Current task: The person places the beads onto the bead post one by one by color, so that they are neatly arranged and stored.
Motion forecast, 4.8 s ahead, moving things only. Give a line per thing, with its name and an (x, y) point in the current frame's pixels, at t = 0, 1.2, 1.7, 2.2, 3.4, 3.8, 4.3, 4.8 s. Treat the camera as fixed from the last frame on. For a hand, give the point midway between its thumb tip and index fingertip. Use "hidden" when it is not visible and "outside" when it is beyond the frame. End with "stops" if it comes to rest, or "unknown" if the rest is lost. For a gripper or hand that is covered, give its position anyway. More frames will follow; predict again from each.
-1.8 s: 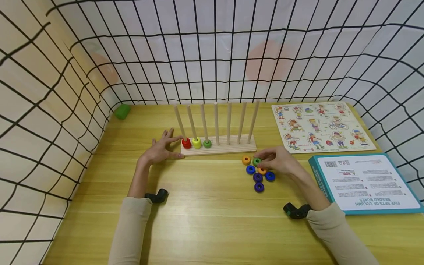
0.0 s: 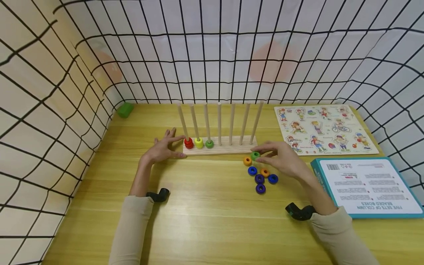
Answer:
green ring bead: (255, 155) (206, 100) (206, 104) (210, 141) stops
orange ring bead: (265, 173) (265, 173) (265, 173) (265, 173) (265, 173) (266, 172) (266, 167) (264, 164)
right hand: (256, 154) (208, 100) (207, 105) (221, 95) (269, 170) (267, 173) (266, 167) (265, 164)

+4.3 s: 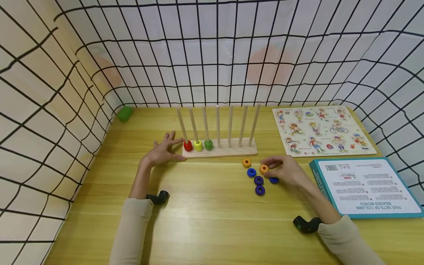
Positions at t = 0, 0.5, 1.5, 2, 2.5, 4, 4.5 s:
orange ring bead: (264, 169) (262, 165) (250, 115) (221, 104) (217, 103) (220, 146) (220, 146)
right hand: (265, 169) (264, 165) (252, 116) (223, 105) (219, 104) (252, 141) (253, 160)

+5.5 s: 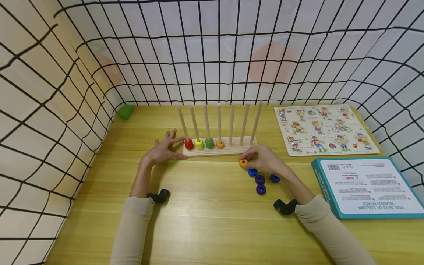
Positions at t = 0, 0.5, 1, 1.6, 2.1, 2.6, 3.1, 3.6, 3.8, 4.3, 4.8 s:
orange ring bead: (243, 163) (242, 156) (237, 118) (218, 102) (219, 103) (219, 107) (219, 107) (219, 107) (219, 106) (221, 141) (221, 141)
right hand: (244, 164) (243, 156) (239, 119) (220, 103) (220, 104) (220, 105) (235, 99) (226, 104) (221, 106) (222, 107) (243, 106)

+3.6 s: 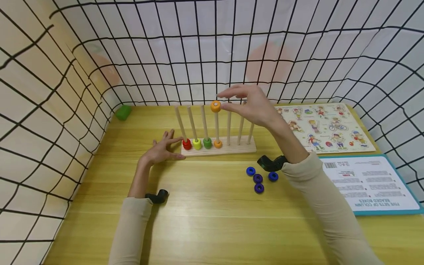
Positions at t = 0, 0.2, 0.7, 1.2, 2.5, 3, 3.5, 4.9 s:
orange ring bead: (216, 106) (215, 106) (218, 141) stops
blue ring bead: (273, 177) (273, 177) (273, 177) (273, 177) (272, 175) (271, 170) (269, 158) (231, 103)
right hand: (222, 104) (218, 106) (219, 107) (239, 105) (272, 175) (271, 170) (270, 157) (233, 103)

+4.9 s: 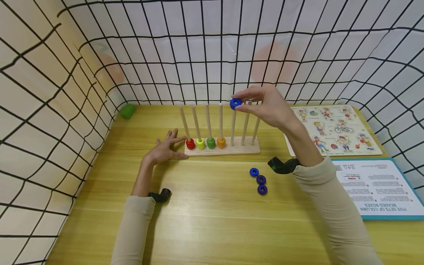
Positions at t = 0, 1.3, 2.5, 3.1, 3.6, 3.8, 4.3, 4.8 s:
blue ring bead: (236, 104) (232, 145) stops
blue ring bead: (254, 172) (254, 172) (245, 172) (245, 143) (237, 100) (236, 102) (233, 140) (233, 140)
right hand: (237, 103) (257, 167) (246, 173) (248, 143) (239, 101) (237, 102) (237, 104) (258, 123)

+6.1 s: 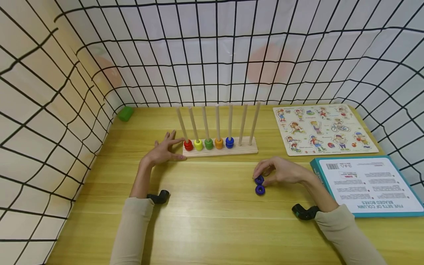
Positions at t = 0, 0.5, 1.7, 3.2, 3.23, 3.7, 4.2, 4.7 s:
dark purple ring bead: (259, 180) (259, 178) (247, 101) (240, 144) stops
right hand: (260, 182) (259, 179) (248, 102) (261, 146) (260, 150) (263, 183) (261, 192) (259, 185)

